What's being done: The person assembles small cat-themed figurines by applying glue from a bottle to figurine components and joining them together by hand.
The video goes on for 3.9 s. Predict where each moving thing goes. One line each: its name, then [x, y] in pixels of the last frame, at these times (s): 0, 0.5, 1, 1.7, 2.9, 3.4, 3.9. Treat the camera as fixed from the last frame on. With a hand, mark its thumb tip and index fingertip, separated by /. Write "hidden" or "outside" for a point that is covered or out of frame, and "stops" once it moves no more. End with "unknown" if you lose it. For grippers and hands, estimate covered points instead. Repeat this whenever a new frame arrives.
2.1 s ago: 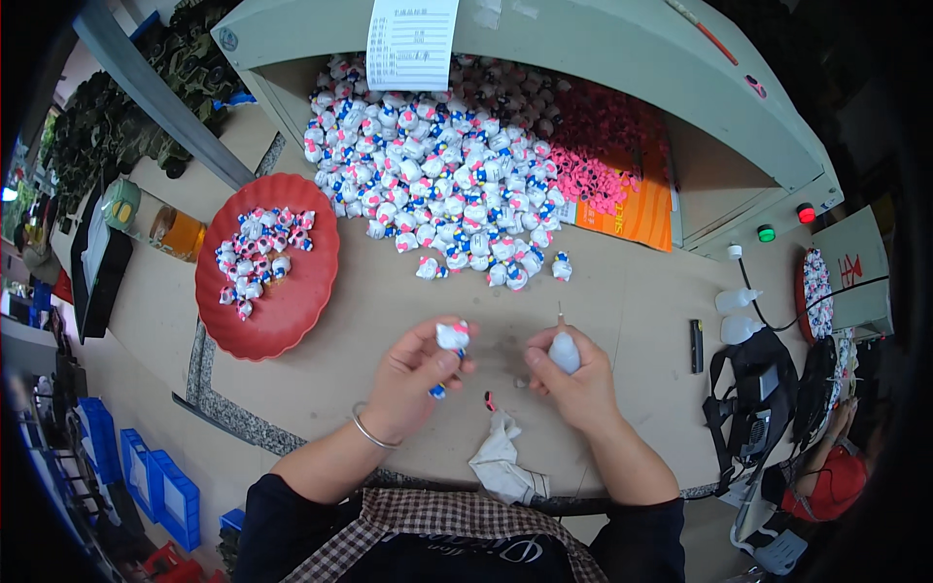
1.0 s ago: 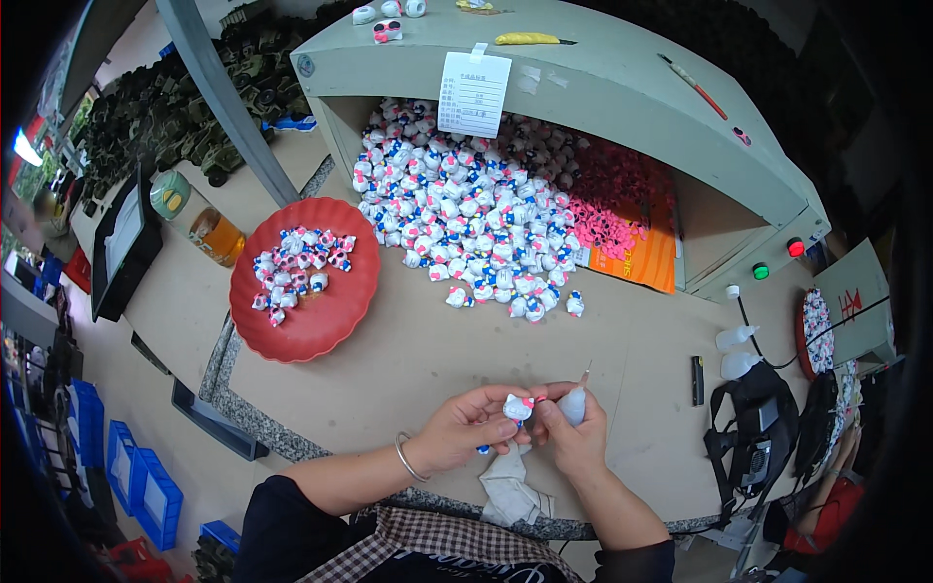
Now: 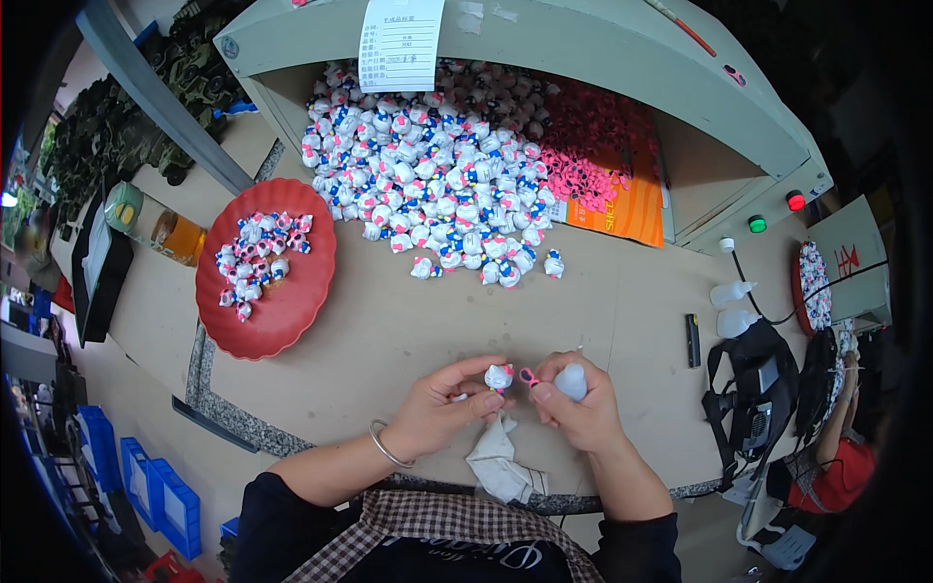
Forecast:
small white glue bottle with needle tip: [571, 382] [542, 383] [545, 382] [557, 371] [563, 314] [561, 303] [573, 311]
white cat figurine with pink bow and blue body: [499, 377] [500, 379] [498, 376] [316, 257] hidden hidden hidden
white cat figurine with pink bow and blue body: [459, 398] [457, 397] [453, 391] [351, 336] [425, 326] [404, 318] [404, 318]
tiny pink toy sunglasses: [529, 376] [501, 386] [497, 381] hidden hidden hidden hidden
left hand: [493, 399]/[503, 359] [491, 397]/[504, 363] [485, 391]/[500, 359] [340, 290]/[365, 266] [436, 348]/[444, 318] outside outside
right hand: [535, 385]/[539, 381] [512, 391]/[517, 385] [507, 386]/[512, 374] [526, 368]/[530, 349] [541, 314]/[547, 290] [542, 304]/[546, 284] [551, 308]/[552, 290]

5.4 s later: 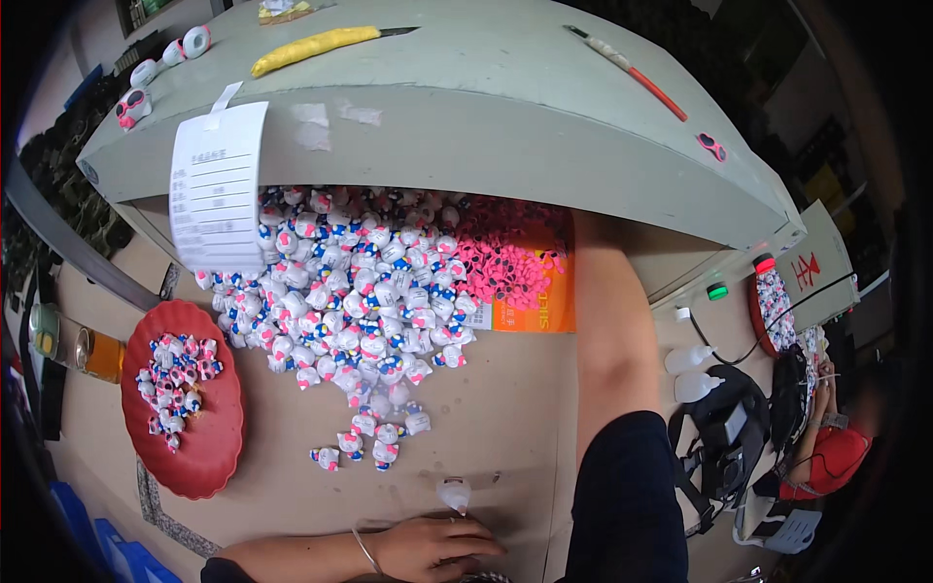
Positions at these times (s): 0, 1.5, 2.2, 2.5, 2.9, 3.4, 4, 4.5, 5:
right hand: [542, 162]/[550, 147] [495, 165]/[508, 143] [512, 198]/[517, 175] [486, 154]/[490, 140] [508, 148]/[520, 127] [497, 150]/[502, 135] [508, 196]/[505, 187] [552, 260]/[547, 237] [592, 234]/[588, 215]

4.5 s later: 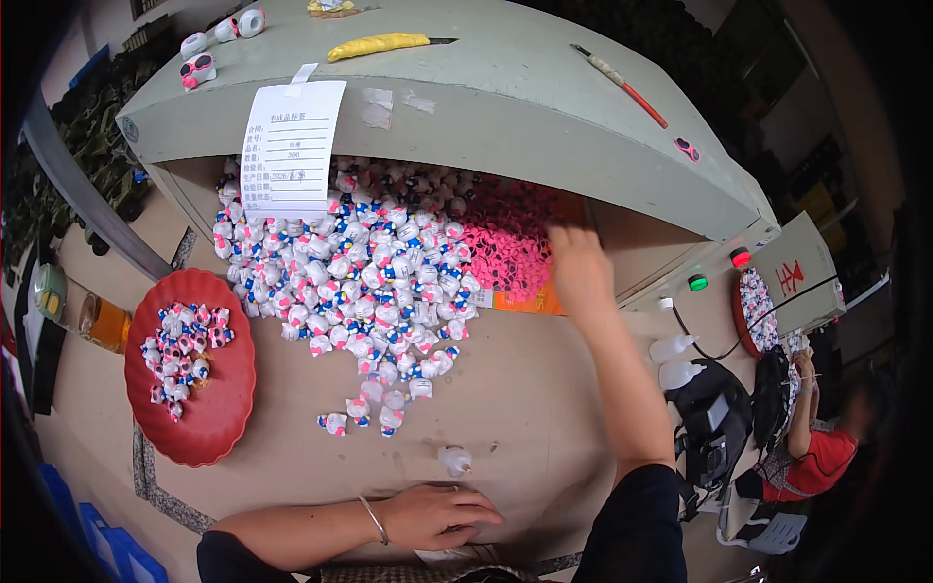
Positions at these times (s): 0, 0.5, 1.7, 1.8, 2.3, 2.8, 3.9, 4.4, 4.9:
small white glue bottle with needle tip: [455, 461] [455, 461] [455, 461] [455, 461] [455, 461] [455, 461] [488, 419] [507, 427] [487, 451]
white cat figurine with pink bow and blue body: [334, 424] [334, 424] [334, 424] [334, 424] [334, 424] [334, 424] [370, 473] [367, 460] [381, 480]
left hand: [469, 531]/[499, 519] [472, 533]/[502, 520] [472, 533]/[502, 521] [471, 532]/[501, 520] [474, 529]/[503, 518] [484, 536]/[498, 525] [391, 429]/[396, 417] [366, 419]/[381, 411] [389, 442]/[403, 418]
right hand: [556, 253]/[553, 232] [593, 234]/[590, 216] [502, 266]/[514, 222] [486, 286]/[497, 232] [505, 237]/[528, 201] [475, 487]/[460, 430] [475, 432]/[480, 383] [512, 426]/[498, 391] [484, 455]/[492, 431]

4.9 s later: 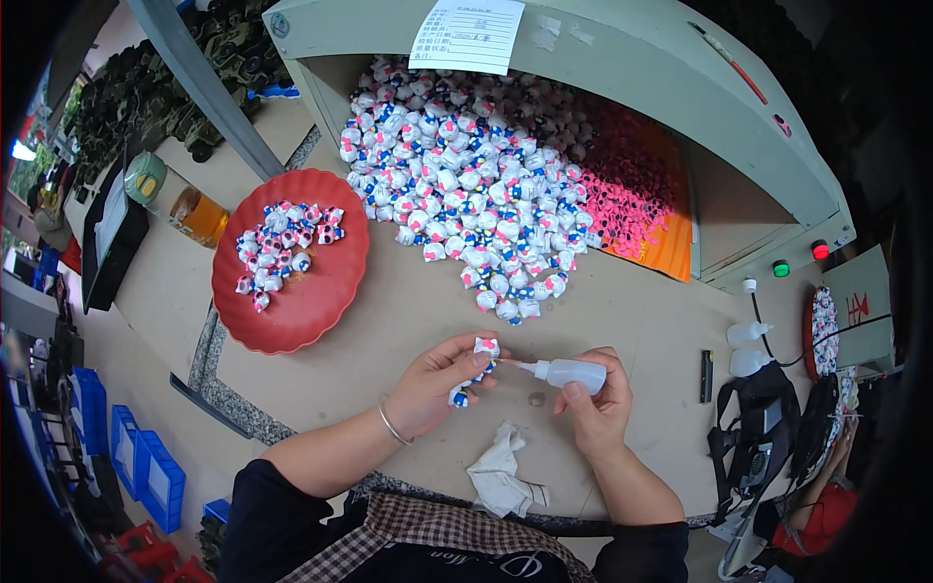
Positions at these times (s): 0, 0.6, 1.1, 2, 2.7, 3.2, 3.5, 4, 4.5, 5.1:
small white glue bottle with needle tip: [574, 376] [579, 377] [576, 377] [577, 378] [566, 382] [594, 366] [657, 324] [641, 272] [557, 384] [562, 386]
white cat figurine with pink bow and blue body: [459, 396] [459, 397] [459, 398] [459, 398] [466, 401] [466, 401] [463, 405] [461, 405] [475, 423] [474, 427]
white cat figurine with pink bow and blue body: [485, 351] [489, 350] [491, 351] [489, 350] [495, 353] [495, 352] [495, 356] [490, 355] [510, 381] [508, 386]
white cat figurine with pink bow and blue body: hidden hidden hidden hidden [465, 371] [464, 370] [464, 371] [471, 380] [478, 391] [476, 394]
left hand: [479, 356]/[494, 338] [478, 361]/[491, 335] [481, 362]/[493, 338] [482, 364]/[490, 334] [491, 370]/[496, 338] [491, 370]/[496, 337] [491, 374]/[495, 340] [485, 370]/[490, 340] [504, 398]/[516, 366] [500, 403]/[516, 370]
right hand: [568, 384]/[580, 360] [575, 383]/[585, 364] [572, 380]/[582, 363] [570, 384]/[582, 366] [562, 389]/[574, 369] [592, 370]/[602, 353] [628, 317]/[634, 301] [622, 272]/[628, 261] [534, 373]/[540, 354] [535, 374]/[538, 361]

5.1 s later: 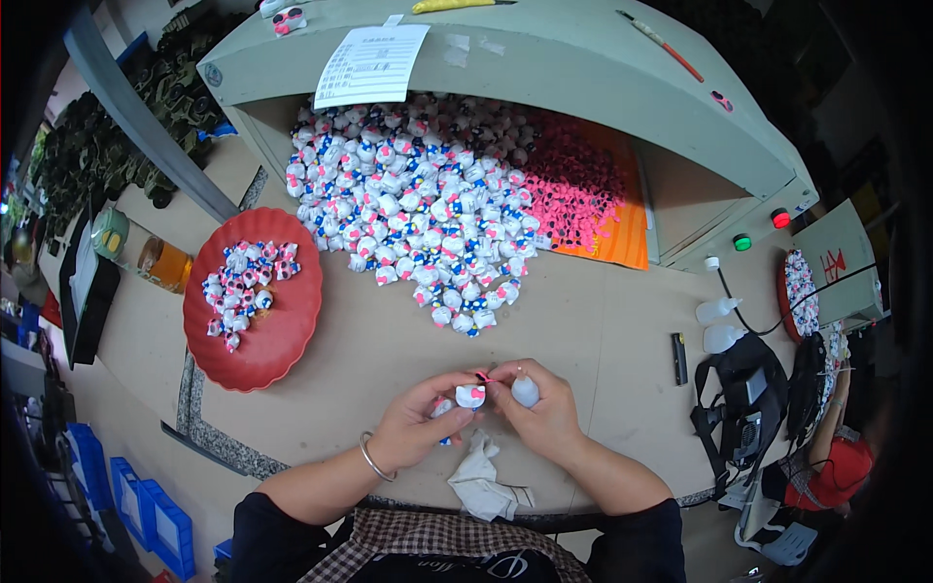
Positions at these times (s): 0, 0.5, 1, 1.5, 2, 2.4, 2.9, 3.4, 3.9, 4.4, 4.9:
small white glue bottle with needle tip: [525, 391] [526, 386] [526, 390] [532, 386] [528, 394] [539, 385] [516, 387] [518, 389] [525, 377] [531, 361] [533, 370]
white cat figurine with pink bow and blue body: [445, 440] [444, 444] [447, 442] [450, 439] [443, 438] [442, 431] [441, 431] [440, 432] [379, 389] [423, 415] [435, 414]
white cat figurine with pink bow and blue body: [471, 396] [469, 400] [484, 415] [469, 393] [470, 392] [466, 380] [477, 392] [475, 390] [376, 321] [264, 318] [264, 318]
white cat figurine with pink bow and blue body: [442, 408] [440, 411] [451, 418] [446, 408] [442, 406] [437, 399] [441, 404] [441, 402] [379, 365] [450, 385] [457, 377]
tiny pink toy sunglasses: [484, 377] [497, 378] [495, 395] [485, 387] [485, 401] [496, 391] [478, 398] [476, 395] [369, 313] hidden hidden
left hand: [466, 414]/[477, 381] [462, 416]/[473, 380] [475, 431]/[492, 401] [467, 409]/[474, 377] [465, 408]/[474, 377] [462, 399]/[468, 366] [469, 408]/[478, 374] [463, 404]/[475, 377] [372, 343]/[390, 318] [436, 382]/[456, 366] [444, 379]/[459, 353]
right hand: [497, 382]/[499, 369] [495, 392]/[501, 382] [498, 410]/[500, 403] [498, 390]/[501, 381] [494, 406]/[495, 392] [504, 404]/[512, 395] [488, 403]/[496, 395] [485, 397]/[486, 385] [490, 380]/[492, 364] [518, 372]/[522, 324] [525, 382]/[524, 343]

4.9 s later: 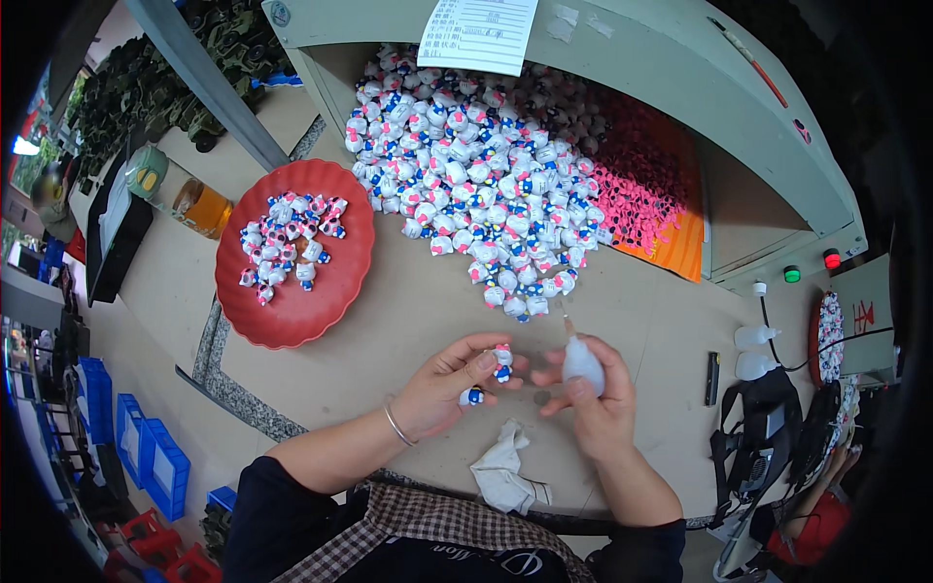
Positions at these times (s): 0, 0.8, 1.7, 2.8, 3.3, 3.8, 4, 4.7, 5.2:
small white glue bottle with needle tip: [582, 366] [586, 386] [576, 385] [574, 385] [579, 387] [653, 325] [613, 263] [577, 390] [577, 381]
white cat figurine with pink bow and blue body: [472, 396] [470, 393] [469, 394] [475, 398] [474, 395] [473, 400] [471, 399] [489, 426] [486, 429]
white cat figurine with pink bow and blue body: [501, 361] [498, 350] [499, 351] [504, 353] [501, 351] [499, 357] [498, 356] [521, 387] [516, 389]
left hand: [489, 361]/[507, 336] [491, 362]/[504, 329] [491, 363]/[504, 332] [496, 373]/[505, 334] [496, 370]/[501, 330] [496, 377]/[502, 337] [493, 373]/[498, 337] [511, 403]/[527, 368] [506, 406]/[522, 370]
right hand: [573, 378]/[577, 337] [581, 390]/[592, 371] [568, 389]/[582, 369] [568, 389]/[579, 371] [570, 393]/[584, 373] [624, 317]/[632, 299] [623, 259]/[622, 243] [545, 380]/[551, 371] [539, 377]/[542, 374]

